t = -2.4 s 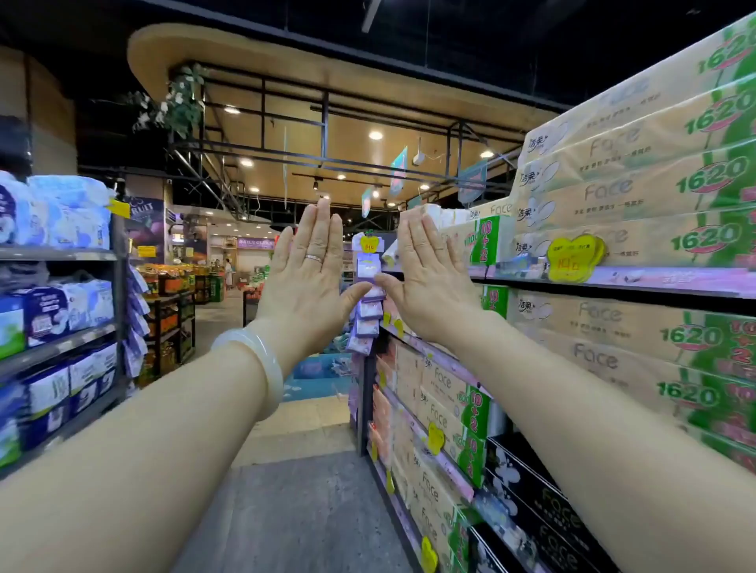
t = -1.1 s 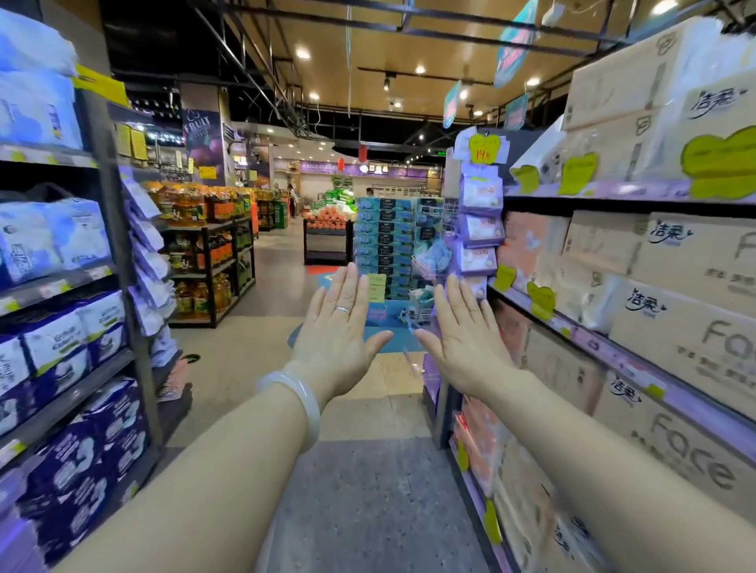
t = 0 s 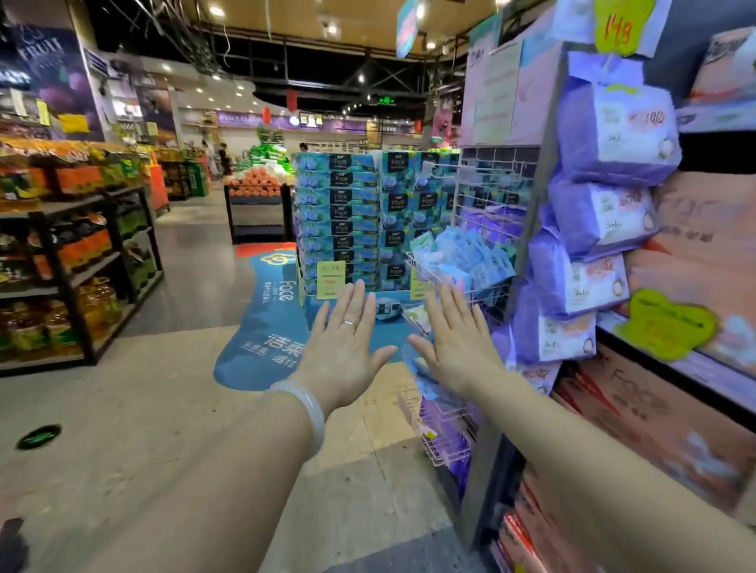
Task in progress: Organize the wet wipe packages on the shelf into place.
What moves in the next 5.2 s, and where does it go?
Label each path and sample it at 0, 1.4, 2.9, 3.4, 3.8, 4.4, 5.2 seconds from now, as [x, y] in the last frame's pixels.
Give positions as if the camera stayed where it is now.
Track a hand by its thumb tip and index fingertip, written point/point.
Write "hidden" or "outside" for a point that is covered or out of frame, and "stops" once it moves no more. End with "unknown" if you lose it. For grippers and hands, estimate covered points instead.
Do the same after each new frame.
blue EDI wet wipe pack: hidden hidden [461, 252] [466, 252] [451, 230] [457, 237] [449, 244]
left hand: [391, 342]/[368, 288] [429, 255]/[441, 236] [441, 258]/[453, 249] [456, 256]/[458, 252] [444, 233]/[449, 233] [423, 237]/[424, 225] [427, 228]/[425, 224]
right hand: [410, 332]/[429, 288] [443, 249]/[461, 235] [452, 263]/[473, 253] [459, 266]/[484, 265] [444, 239]/[468, 241] [451, 245]/[459, 246] [446, 247]/[455, 249]

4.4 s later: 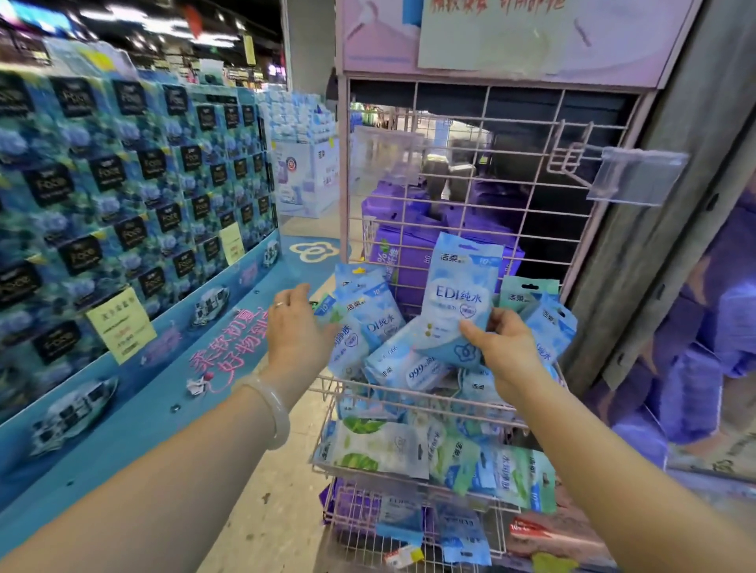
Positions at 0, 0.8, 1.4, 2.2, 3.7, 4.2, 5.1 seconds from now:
blue EDI wet wipe pack: [458, 298] [435, 315] [541, 290] [513, 308] [329, 303] [327, 303] [347, 307]
green-topped blue wet wipe pack: [343, 340] [349, 310] [422, 279] [461, 309] stops
pink and blue 99.9% wipe pack: [404, 366] [404, 366] [404, 366] [404, 366] [404, 366] [385, 368] [409, 269]
left hand: [335, 319]/[304, 284] [335, 293]/[326, 286] [403, 254]/[396, 250] [435, 277]/[430, 286] [323, 305]/[316, 304] [320, 306]/[312, 306] [343, 313]/[339, 313]
right hand: [460, 319]/[473, 313] [447, 327]/[454, 320] [548, 308]/[560, 303] [523, 323]/[533, 316] [403, 353]/[373, 336] [410, 384]/[374, 338] [418, 287]/[420, 253]

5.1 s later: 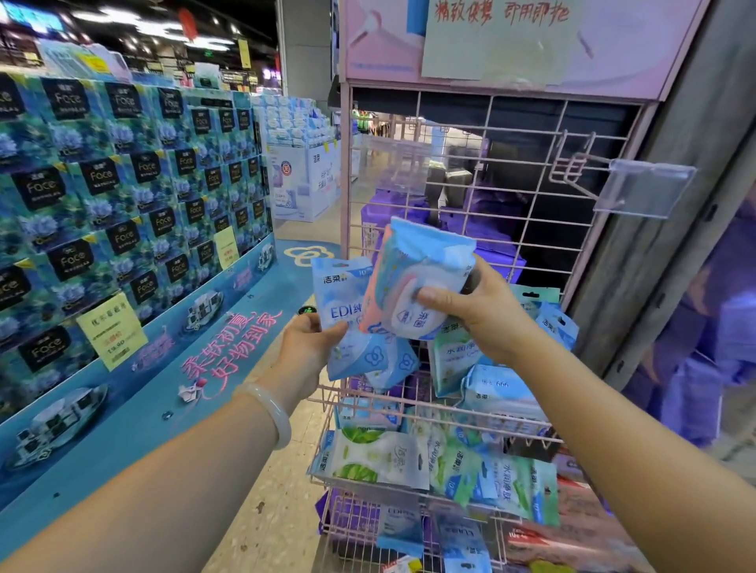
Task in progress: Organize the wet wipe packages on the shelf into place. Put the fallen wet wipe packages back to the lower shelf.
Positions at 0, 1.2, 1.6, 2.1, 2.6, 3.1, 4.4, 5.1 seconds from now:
blue EDI wet wipe pack: [347, 317] [377, 363] stops
green-topped blue wet wipe pack: [455, 358] [455, 358] [401, 375] [388, 368] [478, 353] hidden [501, 344] [501, 344]
pink and blue 99.9% wipe pack: [416, 281] [410, 260] [378, 270] [324, 290] [375, 308] [417, 333] [349, 500] [329, 493]
left hand: [344, 322]/[339, 322] [411, 283]/[405, 273] [375, 282]/[380, 284] [322, 297]/[329, 308] [366, 312]/[373, 313] [400, 335]/[403, 328] [340, 506]/[343, 498] [322, 495]/[322, 486]
right hand: [423, 298]/[423, 263] [414, 268]/[419, 257] [425, 379]/[418, 322] [395, 370]/[399, 341] [484, 344]/[477, 313] [431, 338]/[432, 315] [404, 460]/[403, 461] [384, 472]/[374, 419]

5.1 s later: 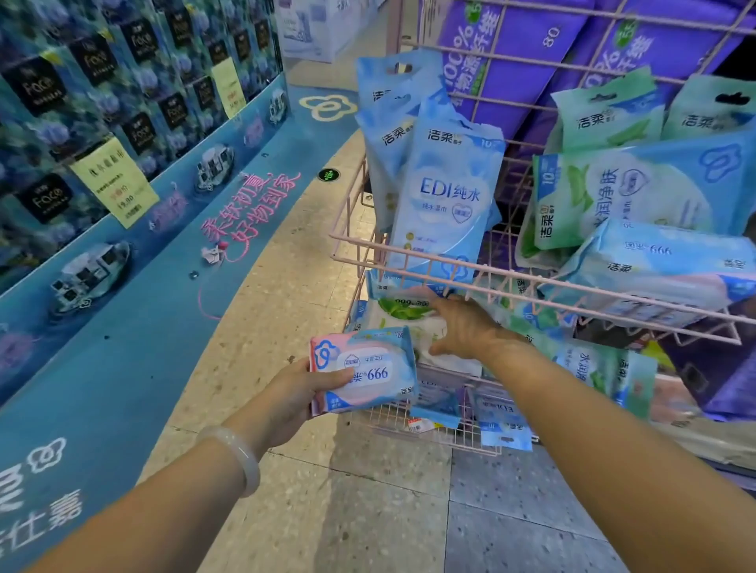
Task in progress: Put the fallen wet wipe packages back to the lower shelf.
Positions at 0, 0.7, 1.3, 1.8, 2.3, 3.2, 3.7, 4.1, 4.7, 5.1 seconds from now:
pink and blue 99.9% wipe pack: [364, 370] [359, 369] [378, 387] [427, 384] [395, 385] [350, 402] [356, 395] [354, 405] [386, 378] [393, 382]
white wipe pack with green leaves: [413, 325] [430, 327] [580, 430] [563, 132] [497, 230] [505, 231] stops
blue EDI wet wipe pack: hidden hidden [400, 335] [400, 335] [400, 335] [384, 333] [383, 332] [412, 336] [580, 51] [484, 214]
left hand: [356, 372]/[354, 361] [350, 372]/[349, 361] [363, 394]/[371, 375] [413, 395]/[414, 365] [379, 394]/[383, 373] [336, 412]/[343, 389] [345, 403]/[350, 383] [340, 414]/[344, 391] [372, 394]/[377, 365] [380, 404]/[378, 366]
right hand: [427, 349]/[417, 291] [438, 330]/[449, 312] [585, 423]/[600, 390] [580, 137]/[621, 81] [512, 193]/[523, 172] [403, 340]/[424, 316] [407, 339]/[425, 317] [438, 333]/[461, 337] [701, 80]/outside [532, 179]/[575, 165]

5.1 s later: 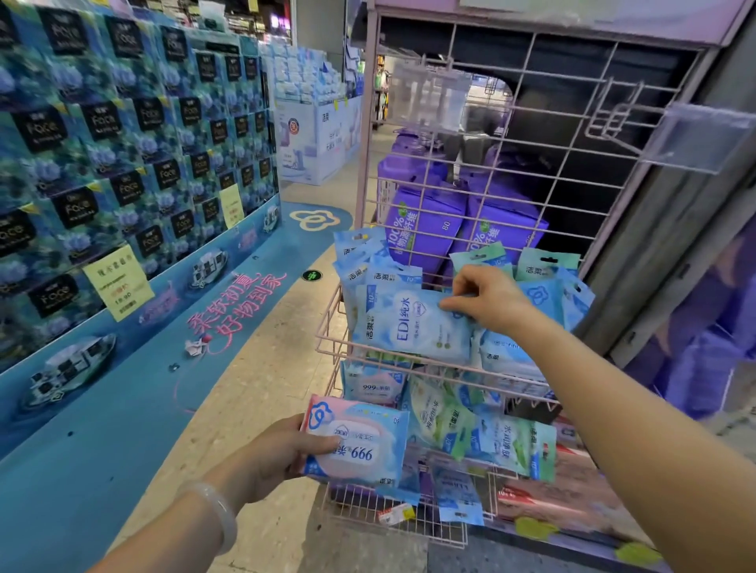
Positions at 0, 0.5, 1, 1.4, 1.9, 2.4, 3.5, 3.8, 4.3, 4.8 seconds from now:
pink and blue 99.9% wipe pack: [356, 441] [372, 418] [376, 410] [387, 417] [380, 393] [353, 390] [372, 402] [367, 399] [398, 413] [398, 413]
blue EDI wet wipe pack: [413, 323] [427, 269] [420, 275] stops
left hand: [345, 454]/[345, 431] [359, 426]/[358, 412] [368, 428]/[364, 407] [379, 431]/[383, 423] [356, 395]/[341, 393] [353, 413]/[342, 380] [357, 391]/[351, 363] [385, 419]/[385, 388] [413, 438]/[410, 425] [424, 438]/[418, 428]
right hand: [439, 303]/[459, 297] [460, 264]/[471, 261] [405, 407]/[420, 412] [390, 441]/[386, 437] [395, 382]/[405, 379] [354, 416]/[354, 377] [360, 410]/[386, 373] [451, 422]/[485, 408] [447, 421]/[457, 421] [473, 427]/[476, 425]

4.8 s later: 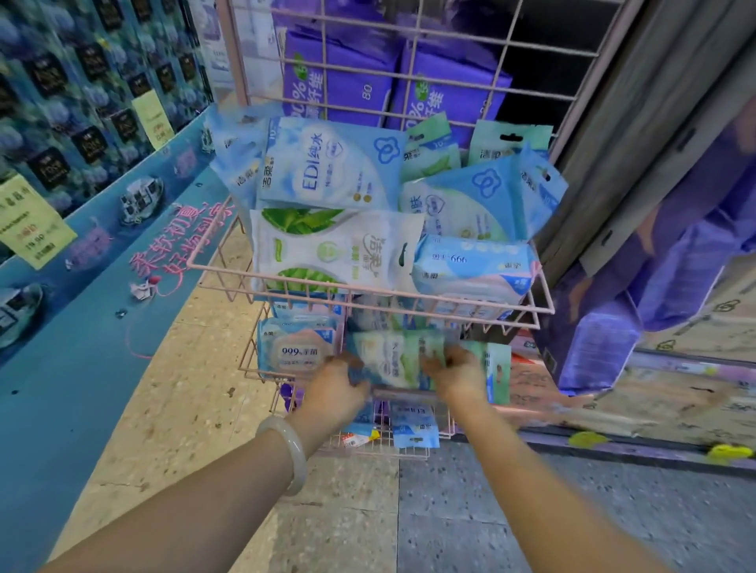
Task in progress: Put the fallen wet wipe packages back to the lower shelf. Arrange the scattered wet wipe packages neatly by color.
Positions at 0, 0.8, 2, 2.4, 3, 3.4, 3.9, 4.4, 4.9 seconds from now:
pink and blue 99.9% wipe pack: [472, 274] [472, 274] [483, 263] [494, 249] [523, 333] [430, 430] [373, 439] [350, 428] [339, 415]
green-topped blue wet wipe pack: [397, 357] [394, 360] [394, 360] [394, 360] [394, 360] [394, 360] [390, 358] [385, 348] [385, 342]
green-topped blue wet wipe pack: [491, 370] [491, 370] [491, 370] [491, 370] [491, 370] [491, 370] [448, 355] [429, 329] [449, 333]
left hand: [366, 375]/[361, 364] [402, 283]/[393, 249] [452, 297]/[430, 218] [459, 294]/[424, 197] [552, 332]/[487, 307] [431, 424]/[420, 419] [370, 432]/[364, 428] [344, 422]/[343, 413] [333, 405]/[325, 402]
right hand: [422, 357]/[426, 354] [501, 291]/[521, 230] [510, 248]/[537, 239] [538, 228]/[570, 228] [575, 291]/[583, 287] [500, 393]/[511, 391] [416, 376]/[450, 347] [392, 351]/[416, 332] [426, 344]/[442, 337]

